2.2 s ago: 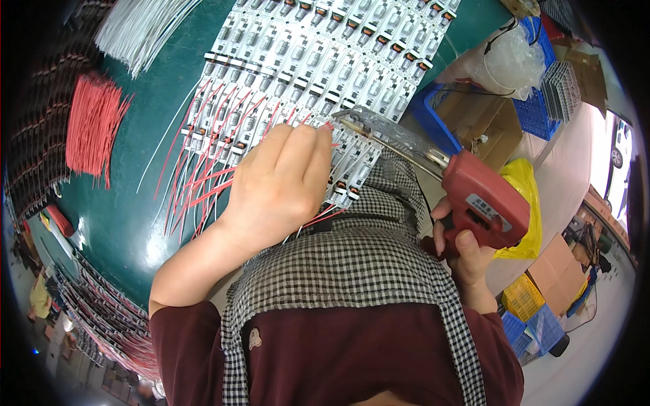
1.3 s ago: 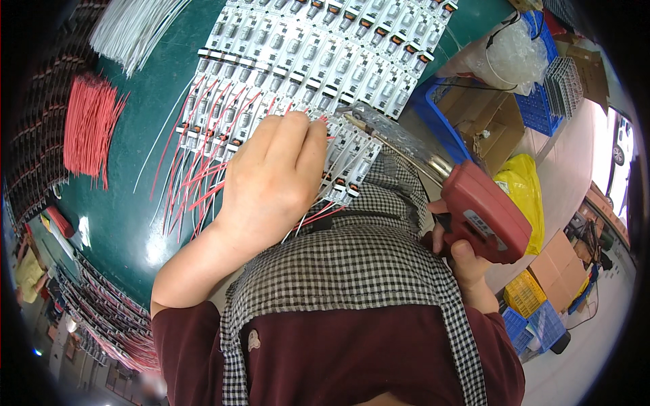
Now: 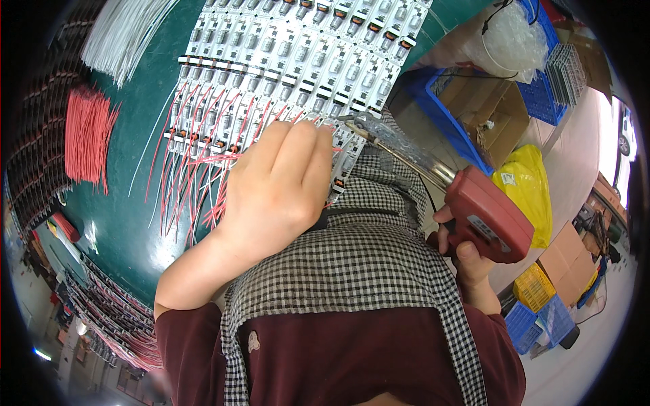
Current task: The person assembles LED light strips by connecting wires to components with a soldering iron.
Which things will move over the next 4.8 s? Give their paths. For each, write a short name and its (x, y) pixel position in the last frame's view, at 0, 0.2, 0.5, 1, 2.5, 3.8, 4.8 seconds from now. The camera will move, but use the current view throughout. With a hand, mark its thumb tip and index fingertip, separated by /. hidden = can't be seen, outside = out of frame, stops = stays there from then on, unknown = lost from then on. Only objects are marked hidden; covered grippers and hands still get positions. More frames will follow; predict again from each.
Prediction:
white LED circuit board panel: (295, 67) (296, 68) (296, 68) (294, 72) (291, 52) stops
small bunch of red wires: (254, 154) (257, 154) (258, 153) (267, 156) (277, 161) (299, 175) hidden
left hand: (312, 154)/(318, 133) (317, 154)/(323, 133) (311, 153)/(321, 132) (325, 160)/(333, 138) (330, 157)/(337, 137) (341, 163)/(355, 141) (336, 163)/(359, 142)
right hand: (456, 250)/(450, 195) (454, 254)/(451, 202) (447, 250)/(447, 198) (461, 256)/(458, 198) (449, 252)/(448, 203) (474, 253)/(468, 197) (475, 247)/(468, 195)

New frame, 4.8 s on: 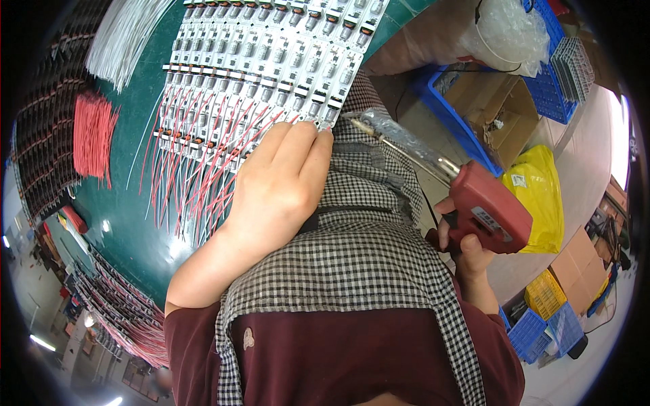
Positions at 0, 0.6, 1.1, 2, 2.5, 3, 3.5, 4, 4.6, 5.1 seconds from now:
red soldering gun: (481, 200) (513, 148) (526, 125) (524, 143) (520, 141) (518, 143) (515, 136) (544, 142) (328, 132) outside
small bunch of white wires: hidden hidden hidden hidden (139, 8) (143, 8) (123, 23) (113, 56) (243, 195) (124, 77)
left hand: (310, 154)/(328, 131) (174, 175)/(169, 159) (90, 115)/(90, 107) (148, 5)/(144, 12) (142, 2)/outside (148, 1)/(150, 1) (125, 5)/(132, 4) (108, 56)/(121, 40) (268, 182)/(293, 173) (145, 58)/(148, 44)
right hand: (464, 244)/(458, 188) (516, 185)/(493, 151) (527, 148)/(498, 122) (517, 172)/(515, 131) (510, 170)/(515, 129) (509, 170)/(509, 130) (508, 166)/(508, 125) (497, 168)/(519, 123) (354, 154)/(340, 62) (370, 18)/outside

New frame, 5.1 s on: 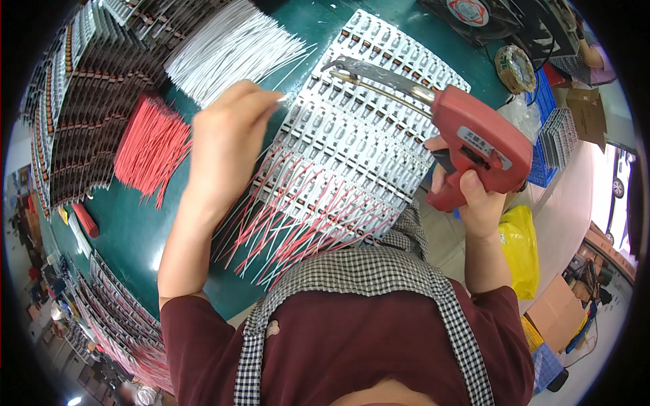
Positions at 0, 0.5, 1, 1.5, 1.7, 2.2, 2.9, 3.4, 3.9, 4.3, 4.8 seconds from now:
red soldering gun: (470, 132) (455, 122) (460, 109) (437, 126) (434, 130) (443, 129) (443, 142) (446, 147) (440, 147) (470, 145) (551, 146)
small bunch of white wires: (239, 117) (243, 109) (249, 107) (259, 123) (260, 123) (261, 124) stops
left hand: (267, 109)/(274, 98) (274, 97)/(283, 80) (279, 93)/(288, 78) (290, 117)/(298, 99) (290, 117)/(297, 99) (290, 118)/(297, 101) (302, 123)/(306, 111) (305, 124)/(306, 115) (302, 123)/(305, 111) (306, 126)/(310, 112) (292, 125)/(304, 100)
right hand: (460, 178)/(456, 124) (431, 163)/(434, 118) (444, 146)/(447, 106) (421, 165)/(420, 133) (415, 168)/(421, 137) (423, 173)/(422, 131) (424, 184)/(423, 149) (425, 191)/(424, 155) (422, 193)/(421, 156) (454, 188)/(452, 143) (536, 146)/(544, 139)

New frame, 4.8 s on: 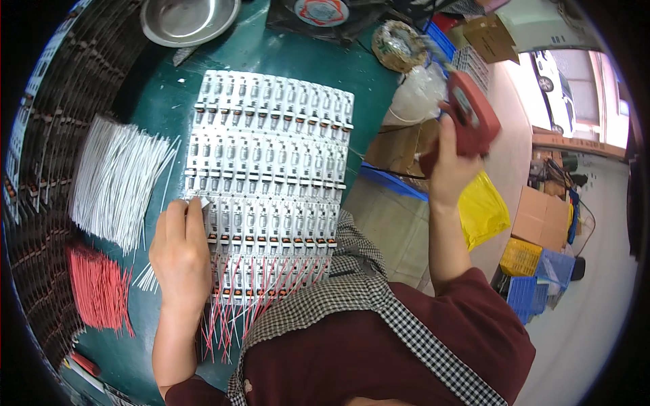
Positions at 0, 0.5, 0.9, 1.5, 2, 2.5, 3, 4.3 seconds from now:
red soldering gun: (467, 114) (369, 185) (357, 194) (368, 196) (369, 196) (364, 201) (366, 205) (374, 211)
small bunch of white wires: (171, 244) (189, 240) (188, 241) (189, 242) (191, 246) (195, 246) (195, 246) (197, 240)
left hand: (195, 225)/(192, 196) (217, 218)/(213, 195) (216, 221)/(212, 203) (217, 222)/(213, 205) (220, 221)/(218, 201) (224, 222)/(222, 207) (224, 225)/(223, 206) (230, 224)/(230, 206)
right hand: (450, 123)/(457, 108) (369, 236)/(352, 181) (353, 242)/(339, 210) (359, 246)/(344, 204) (366, 245)/(346, 197) (359, 247)/(346, 211) (358, 255)/(347, 210) (365, 258)/(356, 216)

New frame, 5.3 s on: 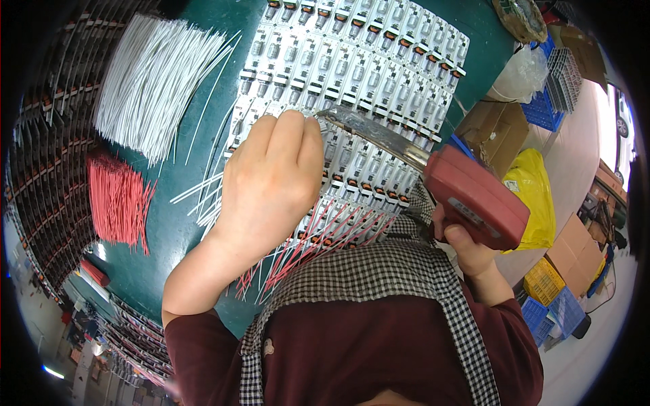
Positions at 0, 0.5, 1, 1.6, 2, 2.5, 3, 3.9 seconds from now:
red soldering gun: (465, 190) (478, 192) (472, 193) (480, 193) (507, 186) (513, 206) (493, 203) (470, 214)
white LED circuit board panel: (336, 114) (336, 116) (336, 116) (336, 116) (330, 113) (313, 119) (326, 128) (327, 131)
small bunch of white wires: (250, 164) (249, 166) (270, 173) (273, 172) (283, 199) (290, 225) (265, 200) (290, 205)
left hand: (299, 152)/(303, 135) (298, 151)/(303, 134) (317, 153)/(323, 135) (319, 154)/(325, 134) (330, 191)/(342, 167) (346, 204)/(353, 189) (303, 174)/(313, 145) (323, 185)/(325, 178)
right hand: (439, 236)/(447, 174) (451, 237)/(452, 185) (446, 239)/(459, 168) (447, 238)/(464, 172) (491, 223)/(494, 172) (496, 234)/(504, 191) (478, 241)/(478, 188) (437, 254)/(451, 198)

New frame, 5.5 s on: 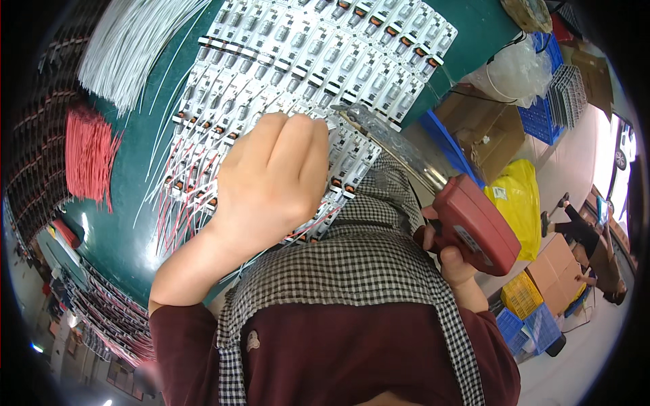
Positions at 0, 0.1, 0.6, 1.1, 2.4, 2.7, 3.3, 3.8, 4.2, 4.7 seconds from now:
red soldering gun: (466, 215) (464, 214) (465, 217) (466, 222) (466, 220) (458, 213) (474, 223) (464, 221) (471, 224) (472, 227)
small bunch of white wires: (266, 173) (268, 170) (270, 173) (272, 172) (273, 175) (274, 175) (278, 173) (289, 182) (290, 183) (299, 187)
left hand: (300, 149)/(309, 129) (303, 147)/(312, 128) (306, 154)/(316, 130) (305, 154)/(320, 125) (305, 147)/(322, 120) (309, 145)/(319, 121) (310, 153)/(319, 124) (320, 158)/(331, 135) (321, 160)/(329, 147) (334, 158)/(342, 140)
right hand: (433, 256)/(459, 182) (431, 254)/(456, 185) (427, 255)/(444, 192) (427, 257)/(450, 192) (433, 258)/(448, 196) (417, 253)/(432, 196) (445, 261)/(455, 188) (424, 256)/(439, 205) (442, 262)/(453, 197) (447, 264)/(460, 197)

